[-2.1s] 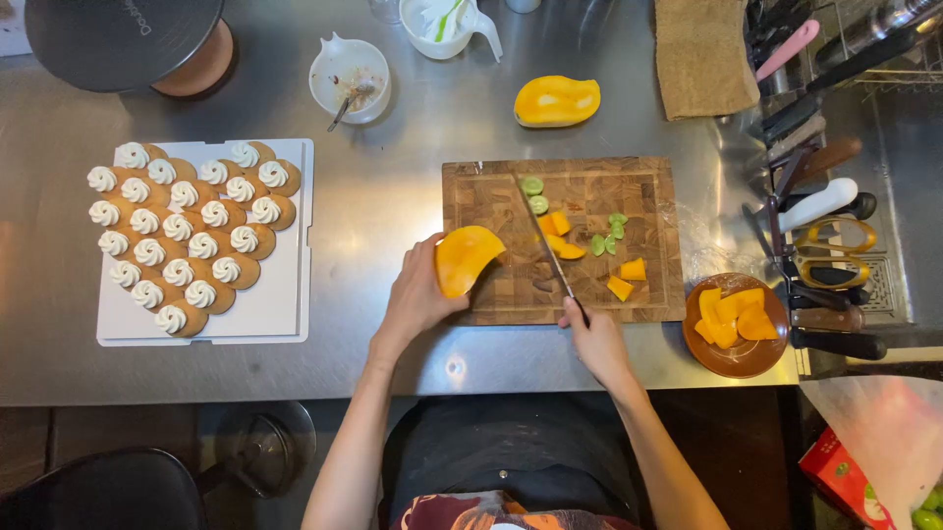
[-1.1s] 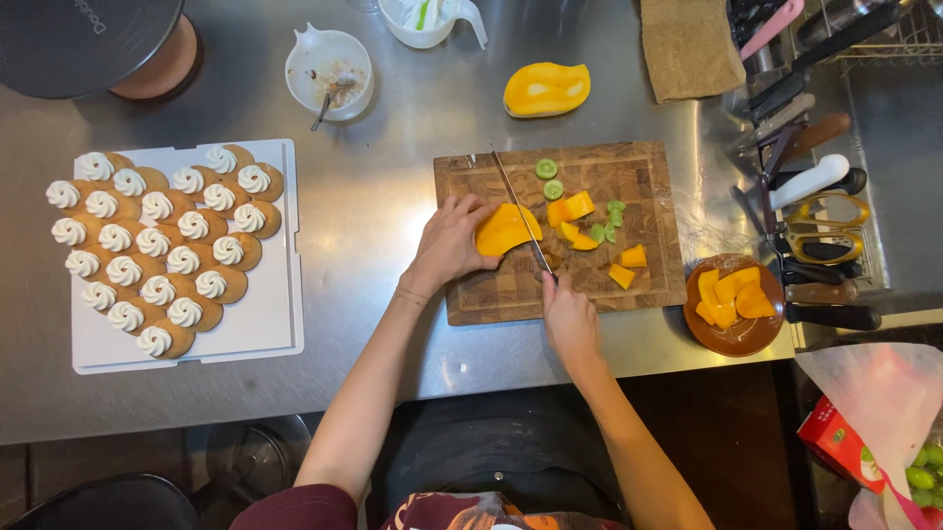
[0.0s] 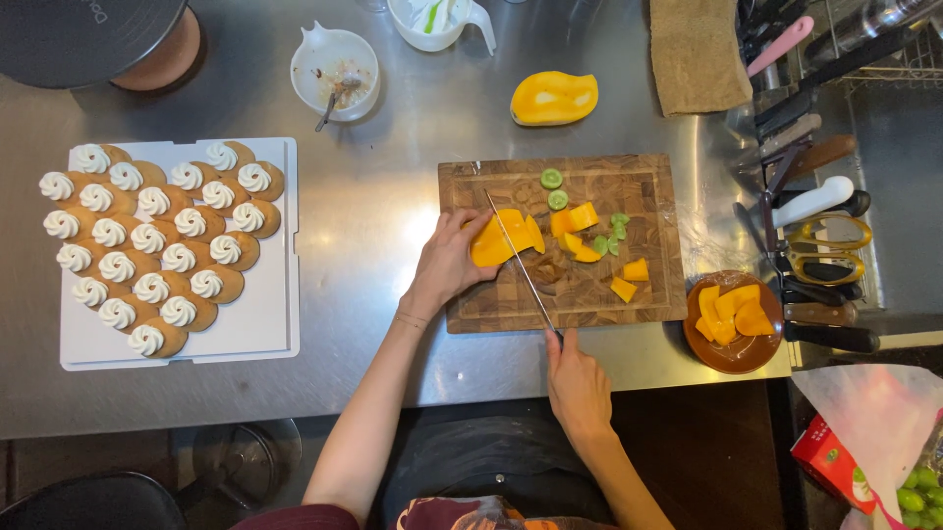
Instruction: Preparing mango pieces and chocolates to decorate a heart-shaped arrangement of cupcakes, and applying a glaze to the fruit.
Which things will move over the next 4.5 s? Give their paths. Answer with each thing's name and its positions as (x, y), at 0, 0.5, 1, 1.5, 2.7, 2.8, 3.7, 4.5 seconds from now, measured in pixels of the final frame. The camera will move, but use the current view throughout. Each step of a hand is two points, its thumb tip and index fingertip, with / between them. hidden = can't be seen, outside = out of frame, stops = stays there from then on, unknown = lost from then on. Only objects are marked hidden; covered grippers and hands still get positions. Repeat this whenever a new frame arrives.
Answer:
serrated knife with black handle: (528, 275) (513, 250) (547, 252) (585, 215) (497, 260) (496, 259) (501, 249) (530, 237)
cut mango half with skin: (498, 238) (492, 242) (412, 165) (405, 171) stops
mango slice: hidden (517, 230) (517, 230) (513, 216) (536, 241) (538, 243) (564, 286) (544, 276)
left hand: (494, 268)/(488, 210) (494, 271)/(488, 214) (433, 178)/(389, 144) (541, 242)/(519, 200) (499, 191)/(518, 214) (503, 191)/(521, 215) (457, 190)/(550, 249) (522, 254)/(552, 233)
right hand: (548, 336)/(566, 350) (527, 298)/(545, 312) (552, 318)/(540, 324) (577, 293)/(585, 272) (560, 311)/(567, 263) (561, 312)/(569, 265) (598, 305)/(606, 254) (606, 297)/(615, 242)

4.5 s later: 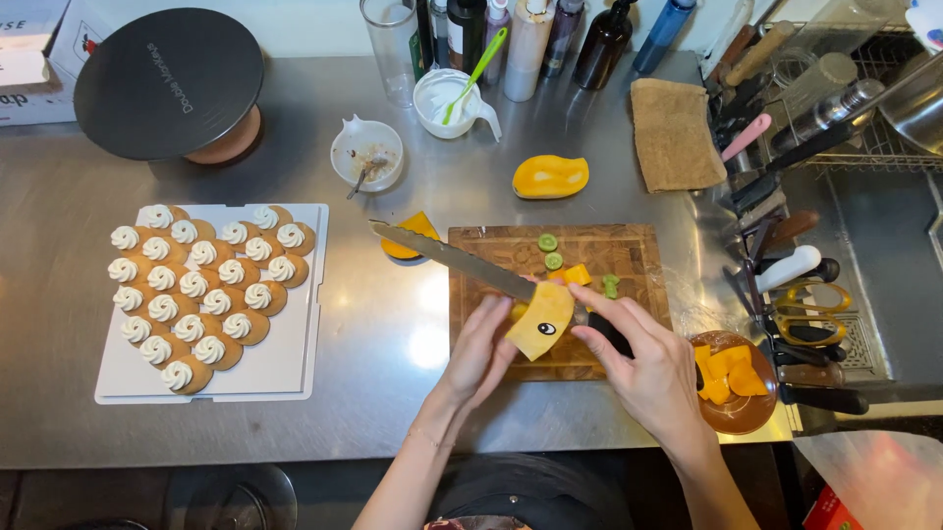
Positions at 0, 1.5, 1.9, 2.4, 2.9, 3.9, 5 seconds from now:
serrated knife with black handle: (508, 281) (516, 324) (513, 326) (709, 361) (763, 339) (624, 314) (506, 306)
cut mango half with skin: (411, 234) (411, 234) (411, 234) (411, 234) (411, 234) (382, 237) (479, 277)
mango slice: (519, 314) (499, 275) (502, 275) (541, 274) (561, 291) stops
mango peel with sticker: (542, 321) (521, 356) (519, 354) hidden hidden hidden hidden
left hand: (505, 298)/(532, 281) (492, 294)/(496, 278) (493, 292)/(493, 277) (535, 290)/(535, 258) (736, 391)/(732, 345) (438, 243)/(398, 212) (498, 314)/(479, 258)
right hand: (574, 334)/(579, 286) (537, 384)/(537, 375) (533, 379)/(533, 373) (726, 388)/(700, 391) (787, 375)/(755, 375) (602, 365)/(605, 349) (523, 364)/(535, 385)

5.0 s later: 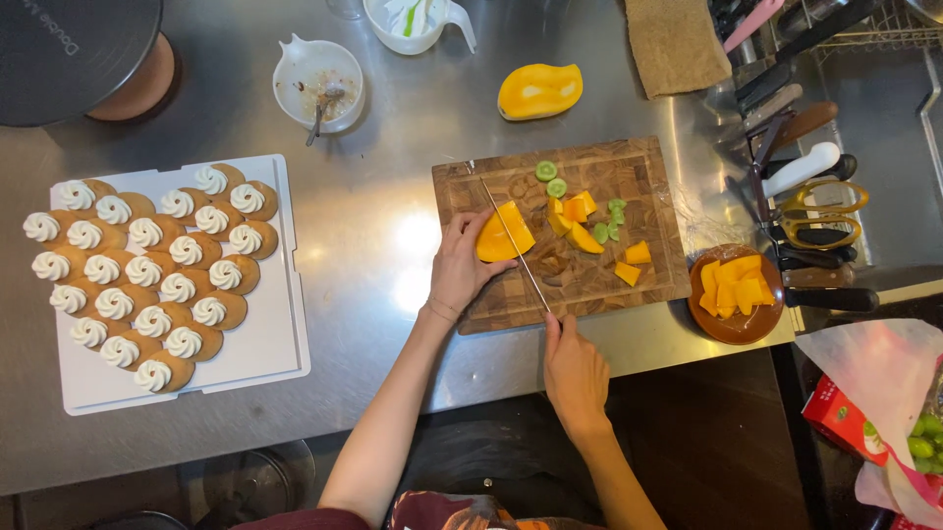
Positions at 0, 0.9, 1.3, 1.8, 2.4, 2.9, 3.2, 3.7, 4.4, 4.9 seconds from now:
serrated knife with black handle: (523, 258) (517, 255) (569, 247) (583, 209) (537, 262) (539, 262) (539, 266) (523, 262) (547, 232) (554, 245)
cut mango half with skin: (501, 236) (482, 228) (401, 189) stops
mango slice: hidden (519, 226) (519, 226) (528, 213) (539, 221) (556, 233) (562, 251) (541, 275) (542, 259) (508, 216)
left hand: (515, 267)/(488, 210) (505, 254)/(480, 203) (429, 201)/(377, 164) (563, 236)/(532, 193) (505, 186)/(536, 192) (523, 188)/(564, 205) (530, 193)/(557, 214) (465, 201)/(562, 248) (513, 249)/(562, 239) (514, 230)/(501, 209)
right hand: (550, 318)/(561, 335) (539, 312)/(557, 318) (567, 298)/(548, 293) (600, 268)/(581, 270) (576, 296)/(582, 252) (597, 300)/(603, 255) (604, 302)/(608, 258) (600, 299)/(595, 255) (615, 283)/(612, 251) (591, 311)/(586, 301)

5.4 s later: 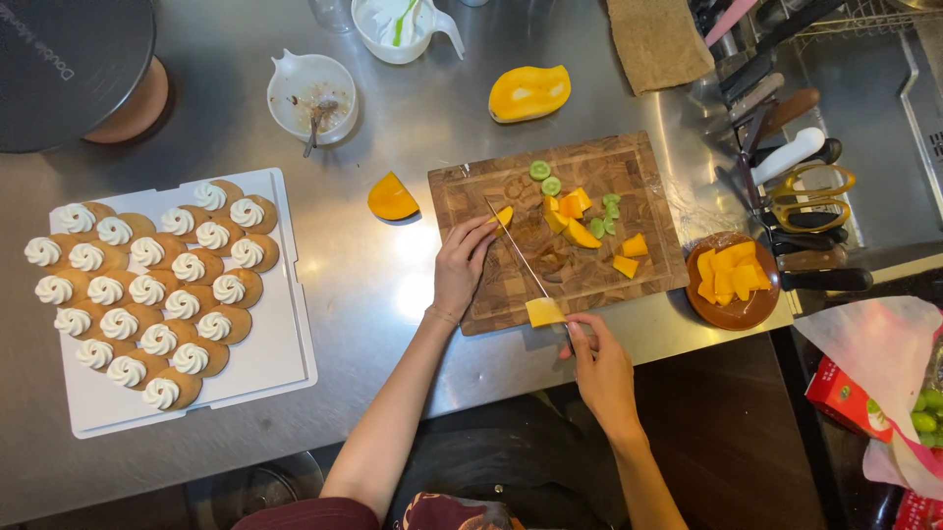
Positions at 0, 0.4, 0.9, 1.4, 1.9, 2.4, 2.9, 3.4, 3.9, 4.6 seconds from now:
serrated knife with black handle: (532, 272) (530, 274) (763, 294) (763, 145) (702, 104) (730, 130) stops
mango slice: (502, 216) (494, 217) (455, 220) (400, 227) stops
strip of mango peel: (544, 312) (538, 303) (766, 301) (766, 301) (766, 301) (693, 316) (805, 419) hidden hidden hidden
brown saucer: (731, 281) (731, 281) (731, 281) (731, 281) (731, 281) (666, 290) (765, 377) (819, 523) outside outside
clear plastic wrap: (700, 221) (700, 221) (700, 221) (683, 207) (695, 201) (696, 228) (737, 223) outside outside hidden
left hand: (492, 239)/(492, 223) (490, 239)/(490, 224) (528, 221)/(518, 199) (677, 216)/(692, 198) (696, 204)/(690, 202) (681, 227)/(674, 223) (700, 215)/(696, 212) outside outside outside
right hand: (571, 327)/(569, 320) (563, 319)/(563, 315) (758, 320)/(731, 323) (737, 204)/(765, 167) (699, 139)/(713, 110) (716, 322)/(704, 320) (835, 433)/(828, 426) outside outside outside

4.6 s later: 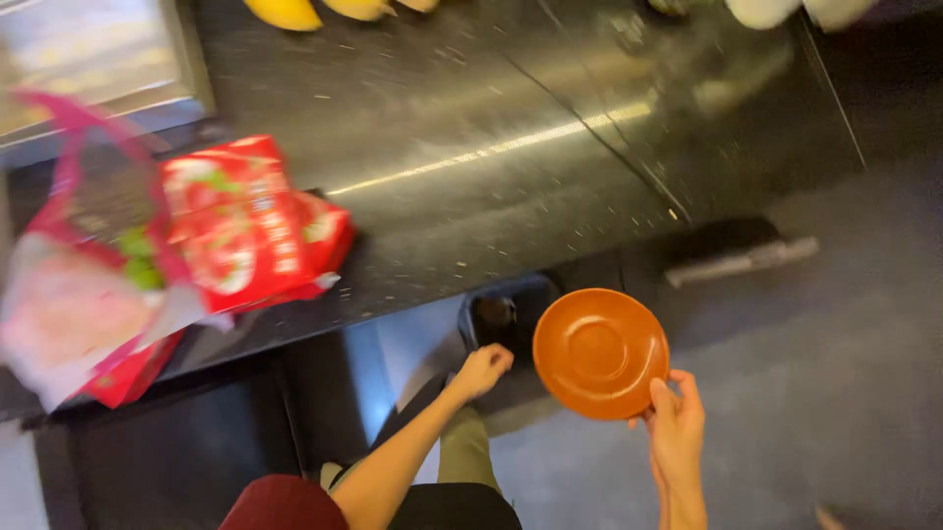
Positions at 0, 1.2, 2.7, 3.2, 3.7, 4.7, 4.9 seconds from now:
brown saucer: (601, 353) outside hidden hidden hidden hidden hidden
left hand: (508, 360)/(508, 361) outside outside outside outside unknown
right hand: (657, 381)/(653, 374) outside unknown

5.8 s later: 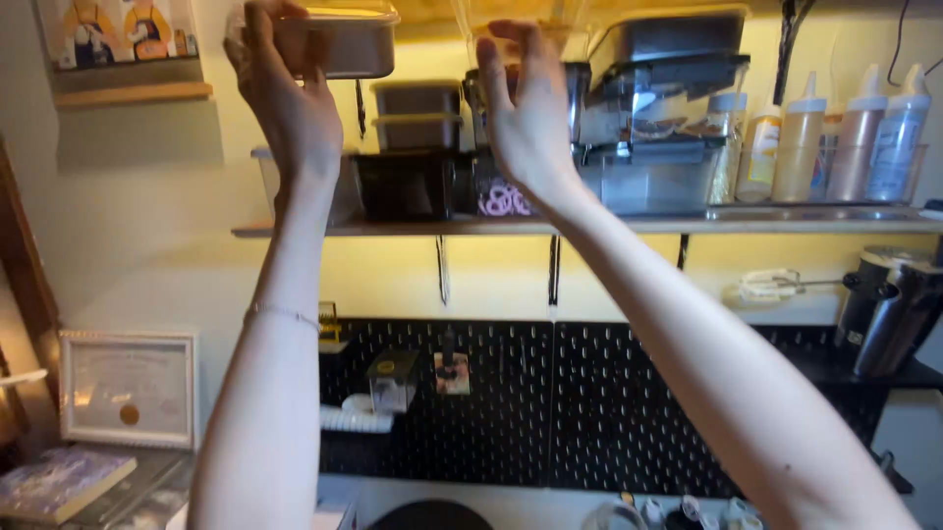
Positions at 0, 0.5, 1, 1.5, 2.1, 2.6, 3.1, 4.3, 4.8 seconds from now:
rectangular metal tin: (327, 47) outside outside outside outside outside stops
translucent plastic lid: (324, 15) outside outside outside hidden hidden hidden hidden hidden
left hand: (326, 39)/(297, 18) outside outside outside outside outside outside outside outside
right hand: (477, 62)/(492, 39) outside outside outside outside outside outside outside outside

